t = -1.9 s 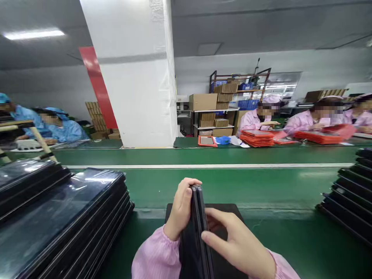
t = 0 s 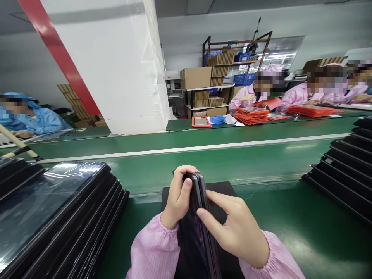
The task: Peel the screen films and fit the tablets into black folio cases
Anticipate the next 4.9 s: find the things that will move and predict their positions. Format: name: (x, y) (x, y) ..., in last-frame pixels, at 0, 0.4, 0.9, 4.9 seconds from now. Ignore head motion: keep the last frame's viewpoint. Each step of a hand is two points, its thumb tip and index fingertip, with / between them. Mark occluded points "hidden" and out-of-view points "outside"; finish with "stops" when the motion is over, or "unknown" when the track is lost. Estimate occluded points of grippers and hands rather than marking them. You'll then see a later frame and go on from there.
grey tablet: (206, 225) (202, 218) (208, 207) (182, 202)
grey tablet: (194, 229) (190, 217) (196, 217) hidden
left hand: (187, 178)/(194, 173) (172, 178)/(171, 172) (170, 168)/(176, 176) (176, 240)/(175, 228)
right hand: (200, 207)/(196, 205) (198, 210)/(193, 194) (208, 246)/(215, 251) unknown

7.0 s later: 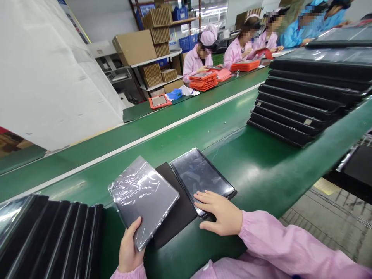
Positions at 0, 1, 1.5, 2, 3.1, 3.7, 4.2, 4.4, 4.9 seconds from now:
grey tablet: (202, 180) (192, 179) (192, 179) (192, 179) (201, 181) hidden hidden hidden hidden
grey tablet: (144, 201) (161, 195) (161, 200) (152, 197) (163, 208) (200, 181) (223, 168) (246, 153) (262, 139)
flat black pad: (177, 208) (177, 208) (177, 208) (177, 208) (177, 208) (218, 209) (248, 185) (256, 179) (255, 153)
clear back film: (142, 199) (157, 199) (165, 199) hidden hidden hidden hidden hidden hidden
left hand: (141, 216)/(139, 215) (161, 236)/(157, 222) unknown

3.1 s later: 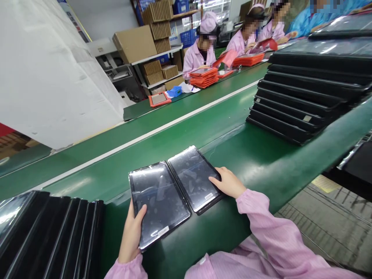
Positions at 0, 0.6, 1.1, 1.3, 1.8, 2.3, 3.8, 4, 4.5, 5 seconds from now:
grey tablet: (159, 204) (197, 178) (221, 164) (245, 149) (262, 135) (267, 137) stops
flat black pad: (181, 194) (211, 206) (242, 183) (251, 177) (253, 150) (257, 151) hidden hidden hidden hidden
stack of tablets and black pads: (23, 232) hidden hidden hidden hidden hidden outside outside outside outside
black-screen tablet with white label: (12, 215) hidden hidden hidden hidden hidden outside outside outside outside
left hand: (146, 202)/(138, 195) (186, 182)/(182, 178) (209, 174)/(197, 168) (240, 162)/(221, 156) (265, 151)/(244, 145) (243, 159)/(232, 152) outside outside outside outside
right hand: (211, 176)/(211, 172) (214, 169)/(209, 164) (239, 168)/(238, 163) (267, 151)/(266, 150) (296, 138)/(295, 138) (250, 182)/(264, 171) outside/(14, 216) (8, 211)/(27, 212) outside/(25, 210) (28, 183)/(24, 201)

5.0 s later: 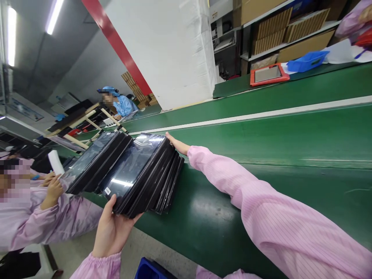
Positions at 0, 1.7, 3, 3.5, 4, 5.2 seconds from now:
stack of tablets and black pads: (138, 172) (226, 201) (276, 190) (276, 190) hidden hidden
black-screen tablet with white label: (131, 164) (216, 190) (212, 186) (225, 194) (257, 198) (304, 218)
clear screen film with label: (131, 164) (216, 190) (212, 186) (225, 194) (257, 198) (304, 218)
left hand: (118, 194)/(127, 190) (199, 191)/(201, 190) (193, 196)/(192, 188) unknown
right hand: (165, 132)/(158, 141) (254, 210)/(255, 192) (242, 221)/(261, 188) (245, 223)/(264, 190) (322, 260)/(346, 203) (332, 228)/(334, 197)

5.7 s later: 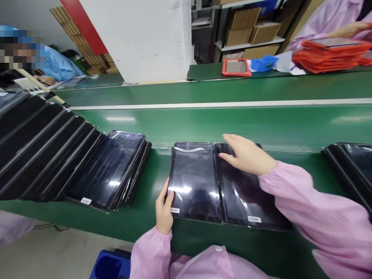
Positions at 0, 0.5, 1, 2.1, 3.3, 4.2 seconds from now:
black-screen tablet with white label: (195, 181) (193, 179) (192, 178) (189, 175) stops
clear screen film with label: (195, 181) (196, 181) (195, 179) (218, 180) (215, 182) (206, 183)
left hand: (171, 189)/(169, 177) (156, 189)/(169, 178) (150, 184)/(168, 176) (150, 181)/(162, 172) (164, 192)/(168, 180) (171, 216)/(166, 180)
right hand: (221, 152)/(222, 137) (205, 145)/(205, 148) (205, 145)/(203, 147) (212, 142)/(211, 138) (209, 140)/(211, 140) (209, 142)/(208, 141)

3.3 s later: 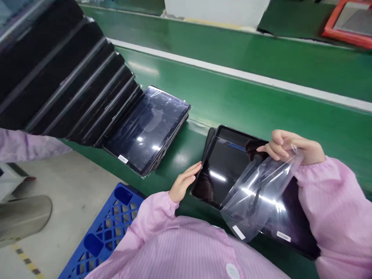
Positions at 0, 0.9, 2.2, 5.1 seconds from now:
black-screen tablet with white label: (291, 213) (291, 213) (291, 213) (299, 218)
black-screen tablet with white label: (227, 169) (229, 172) (214, 184) (224, 175)
clear screen film with label: (262, 194) (249, 191) (224, 184) (224, 175)
left hand: (195, 177)/(201, 166) (200, 203)/(200, 167) (195, 180)/(193, 162) (287, 237)/(307, 225)
right hand: (279, 145)/(280, 145) (277, 147)/(275, 145) (271, 158)/(257, 154) (346, 178)/(342, 170)

